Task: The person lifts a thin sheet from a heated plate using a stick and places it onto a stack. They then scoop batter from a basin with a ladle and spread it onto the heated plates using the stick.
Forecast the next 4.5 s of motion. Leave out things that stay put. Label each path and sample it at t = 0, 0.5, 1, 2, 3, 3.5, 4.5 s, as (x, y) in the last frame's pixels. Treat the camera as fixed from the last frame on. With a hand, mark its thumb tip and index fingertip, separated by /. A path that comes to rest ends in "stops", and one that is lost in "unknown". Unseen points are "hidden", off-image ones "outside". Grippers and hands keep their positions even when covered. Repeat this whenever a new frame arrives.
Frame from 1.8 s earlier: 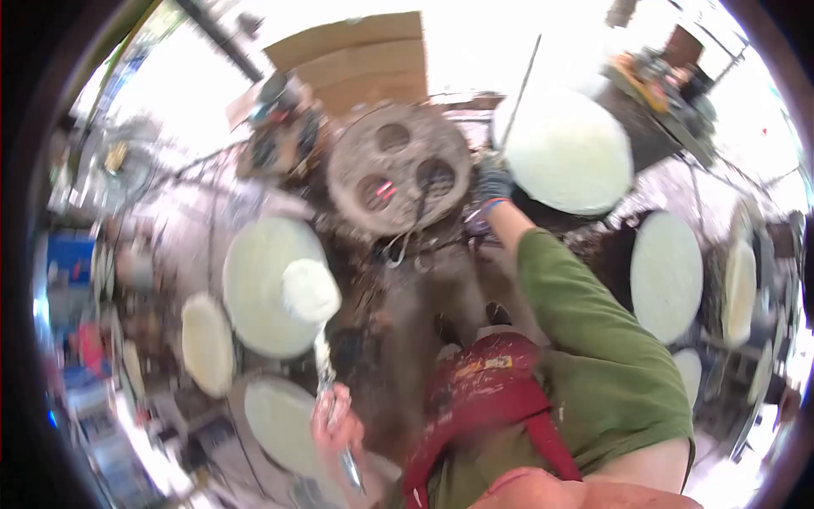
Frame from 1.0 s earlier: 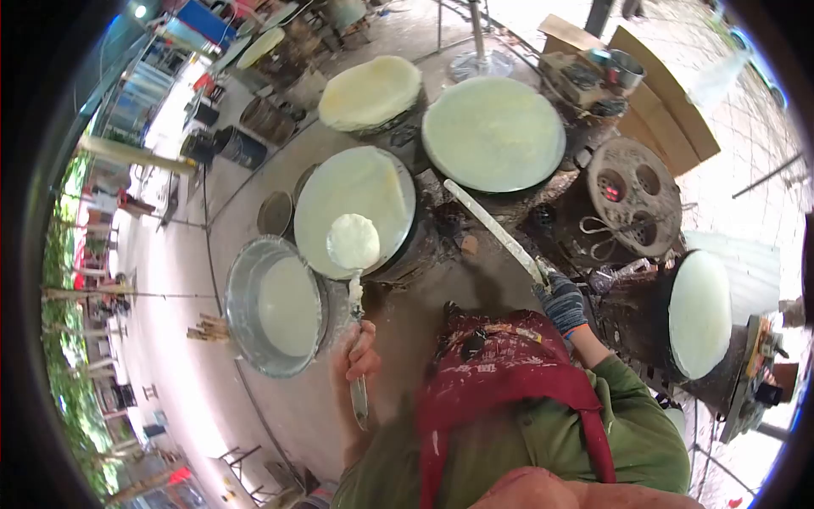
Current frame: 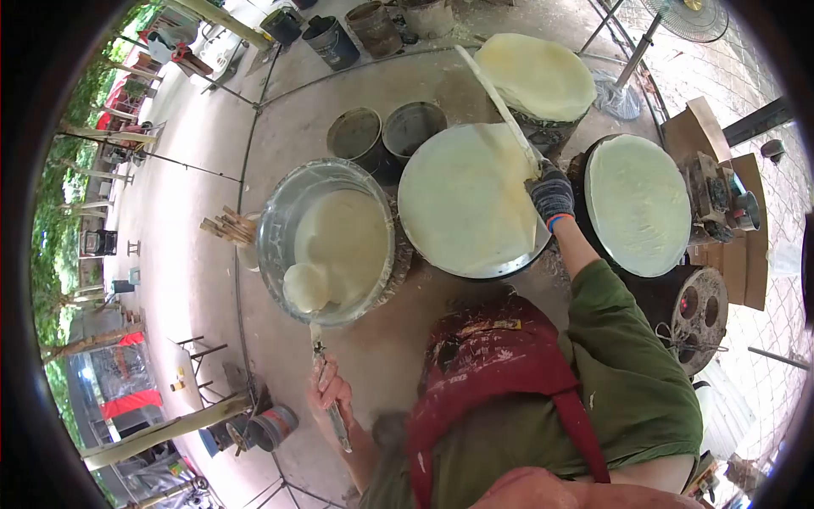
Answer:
metal ladle: (315, 333) (261, 295) (262, 283) (290, 267) (343, 287) (277, 341) (416, 195)
long flat spreading stick: (500, 108) (353, 114) (458, 7) (468, 89) (388, 305) (350, 353) (532, 244)
thin round cooked sheet: (471, 200) (419, 205) (446, 131) (527, 66) (535, 75) stops
left hand: (312, 366)/(324, 358) (258, 325)/(268, 320) (258, 315)/(269, 310) (283, 306)/(290, 297) (338, 300)/(335, 310) (272, 356)/(278, 368) (408, 206)/(421, 224)
right hand: (530, 181)/(539, 164) (427, 175)/(436, 155) (467, 66)/(469, 44) (517, 92)/(512, 77) (404, 361)/(416, 348) (389, 415)/(395, 404) (521, 320)/(528, 311)

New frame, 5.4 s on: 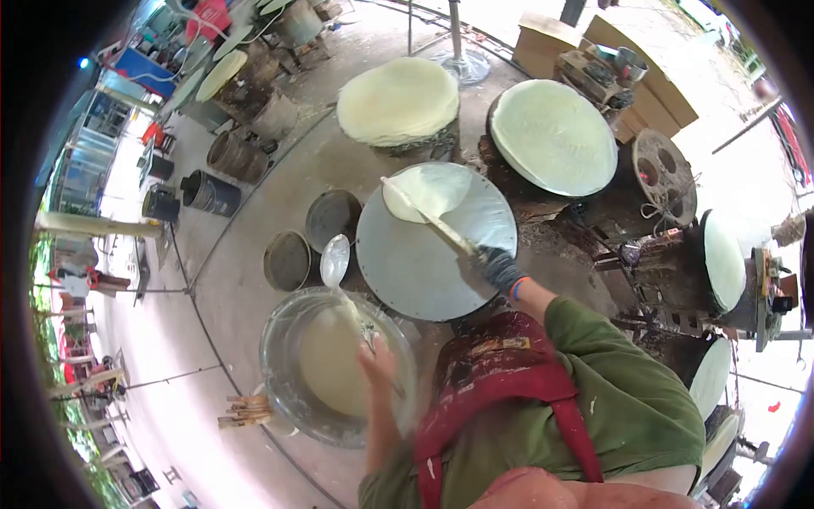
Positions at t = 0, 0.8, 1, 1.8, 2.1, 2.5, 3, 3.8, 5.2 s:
metal ladle: (350, 303) (362, 350) (372, 357) (374, 329) (393, 310) (459, 326) (355, 418) (430, 396) (441, 220)
long flat spreading stick: (430, 216) (428, 227) (421, 220) (429, 251) (429, 231) (488, 243) (445, 272) (493, 256) (513, 226)
left hand: (372, 337)/(375, 338) (394, 369)/(397, 373) (407, 371)/(411, 375) (406, 347)/(404, 354) (412, 333)/(408, 341) (474, 365)/(470, 365) (395, 436)/(395, 432) (468, 407)/(473, 403) (450, 243)/(453, 250)
right hand: (478, 252)/(479, 247) (479, 232)/(475, 230) (482, 223)/(478, 224) (480, 217)/(472, 220) (479, 210)/(472, 210) (537, 263)/(525, 262) (460, 315)/(463, 314) (533, 273)/(532, 268) (551, 262)/(547, 260)

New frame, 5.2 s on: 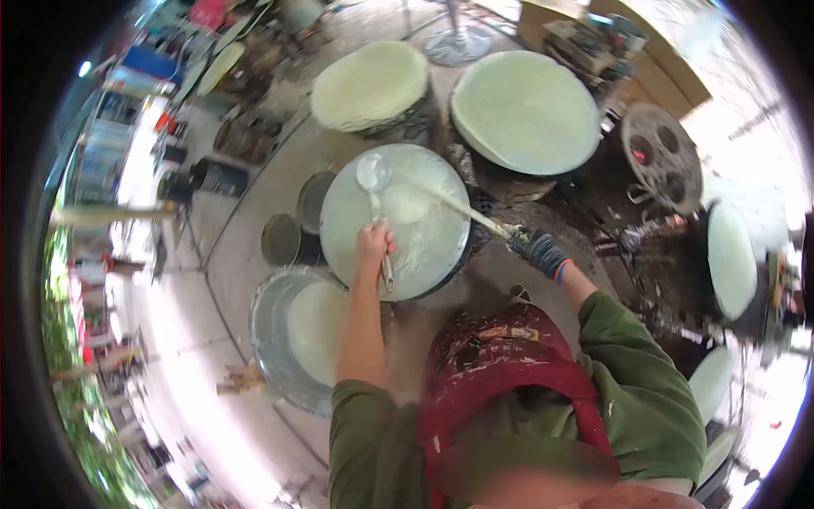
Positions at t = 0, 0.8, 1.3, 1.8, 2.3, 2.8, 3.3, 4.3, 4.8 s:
metal ladle: (375, 204) (347, 281) (657, 317) (764, 303) (769, 229) (773, 212) (759, 177) (780, 290) (784, 308)
long flat spreading stick: (458, 207) (418, 274) (705, 373) (732, 347) (753, 317) (764, 252) (787, 206) hidden (734, 429)
thin round cooked sheet: (730, 260) (730, 260) (730, 260) (730, 260) (730, 260) (729, 261) (767, 250) (738, 485) (711, 469)
left hand: (384, 226)/(388, 233) (329, 316)/(352, 322) (626, 328)/(636, 348) (757, 305)/(758, 323) (762, 222)/(765, 240) (769, 209)/(775, 226) (754, 170)/(756, 187) (781, 277)/(778, 292) (787, 299)/(781, 312)
right hand: (500, 246)/(498, 244) (448, 340)/(450, 337) (678, 409)/(684, 406) (714, 377)/(716, 376) (731, 339)/(729, 348) (756, 285)/(761, 283) (785, 264)/(790, 262) unknown

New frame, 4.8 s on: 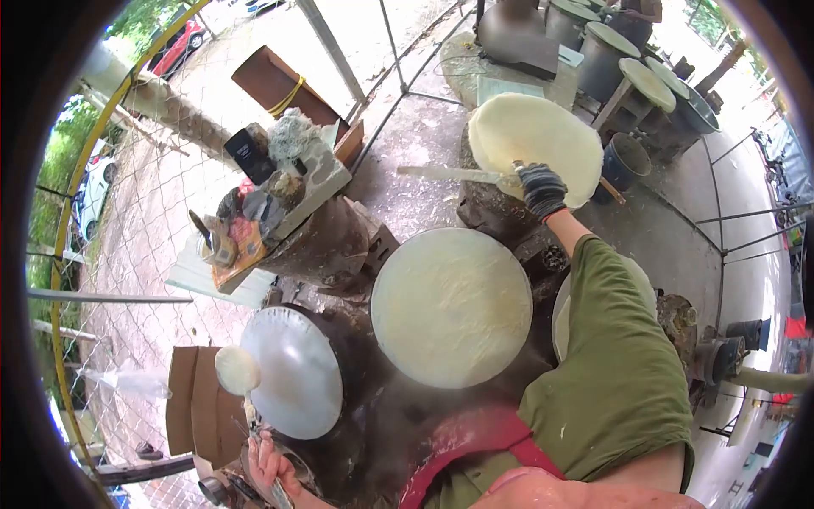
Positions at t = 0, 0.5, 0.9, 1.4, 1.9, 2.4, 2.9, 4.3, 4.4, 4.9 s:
metal ladle: (249, 410) (267, 370) (236, 373) (235, 434) (246, 463) (259, 469) (275, 474) (256, 490) (258, 494) (256, 466)
long flat spreading stick: (458, 174) (340, 263) (294, 359) (274, 366) (268, 368) (274, 357) (277, 392) (286, 424) (291, 402) (307, 395)
left hand: (244, 446)/(261, 432) (283, 389)/(287, 386) (253, 404)/(242, 400) (256, 457)/(258, 455) (271, 483)/(274, 482) (288, 486)/(292, 487) (299, 490)/(303, 492) outside outside (285, 497)/(286, 493)
right hand: (527, 179)/(521, 164) (418, 310)/(408, 295) (331, 392)/(333, 379) (302, 397)/(310, 388) (302, 378)/(305, 370) (297, 359)/(301, 355) (303, 369)/(301, 366) (308, 447)/(310, 441) (323, 436)/(330, 430) (332, 421)/(343, 419)

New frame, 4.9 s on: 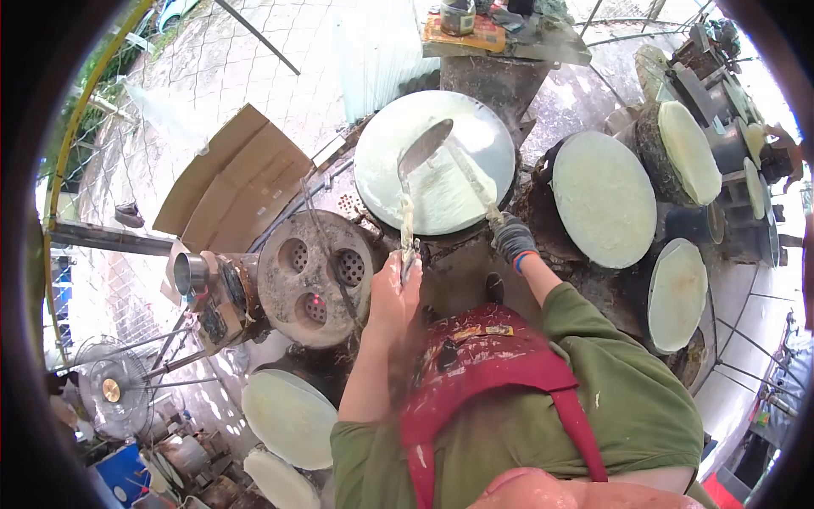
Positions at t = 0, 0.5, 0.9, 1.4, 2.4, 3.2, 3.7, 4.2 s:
metal ladle: (407, 197) (460, 134) (456, 126) (446, 142) (419, 152) (380, 174) (410, 175) (380, 156)
long flat spreading stick: (473, 178) (479, 178) (479, 145) (440, 89) (489, 172) (448, 182) (459, 187) (464, 175)
left hand: (416, 264)/(418, 260) (477, 194)/(475, 191) (477, 183)/(476, 181) (470, 187)/(470, 191) (432, 173)/(433, 178) (377, 204)/(390, 210) (428, 182)/(430, 184) (374, 187)/(386, 191)
right hand: (485, 218)/(488, 226) (512, 212)/(514, 211) (520, 173)/(520, 175) (484, 117)/(486, 108) (537, 201)/(531, 199) (495, 224)/(493, 224) (492, 229)/(493, 224) (487, 222)/(490, 227)

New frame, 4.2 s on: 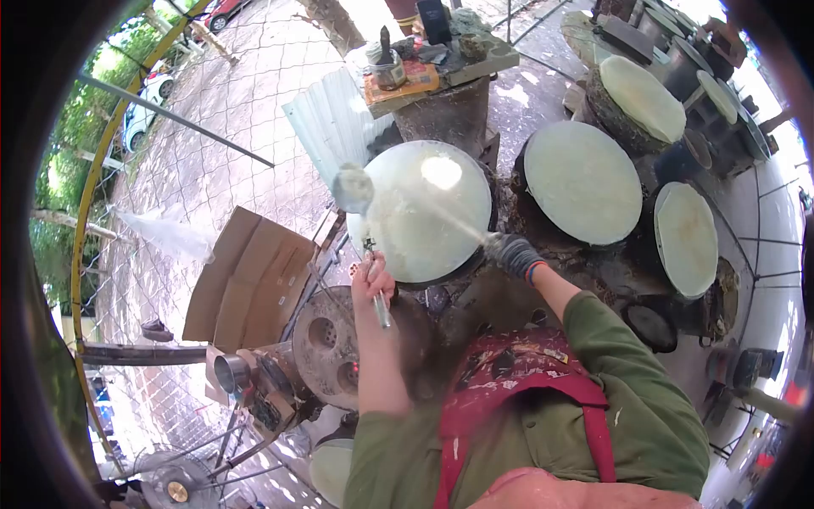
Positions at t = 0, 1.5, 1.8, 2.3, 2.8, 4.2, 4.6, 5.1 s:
metal ladle: (364, 227) (610, 215) (601, 228) (619, 335) (629, 469) outside outside outside
long flat spreading stick: (445, 215) (724, 146) (712, 126) (698, 104) hidden (629, 495) outside (660, 400)
thin round cooked sheet with browned patch: (686, 239) (740, 213) (702, 120) (639, 101) stops
left hand: (368, 255)/(379, 255) (600, 245)/(614, 246) (599, 263)/(611, 261) (631, 372)/(635, 358) (644, 477)/(650, 466) outside outside outside
right hand: (479, 249)/(485, 252) (760, 178)/(756, 166) (738, 100)/(736, 91) (686, 119)/(688, 123) (672, 167)/(673, 159) (661, 469)/(655, 468) (663, 479)/(655, 480) (688, 404)/(684, 395)

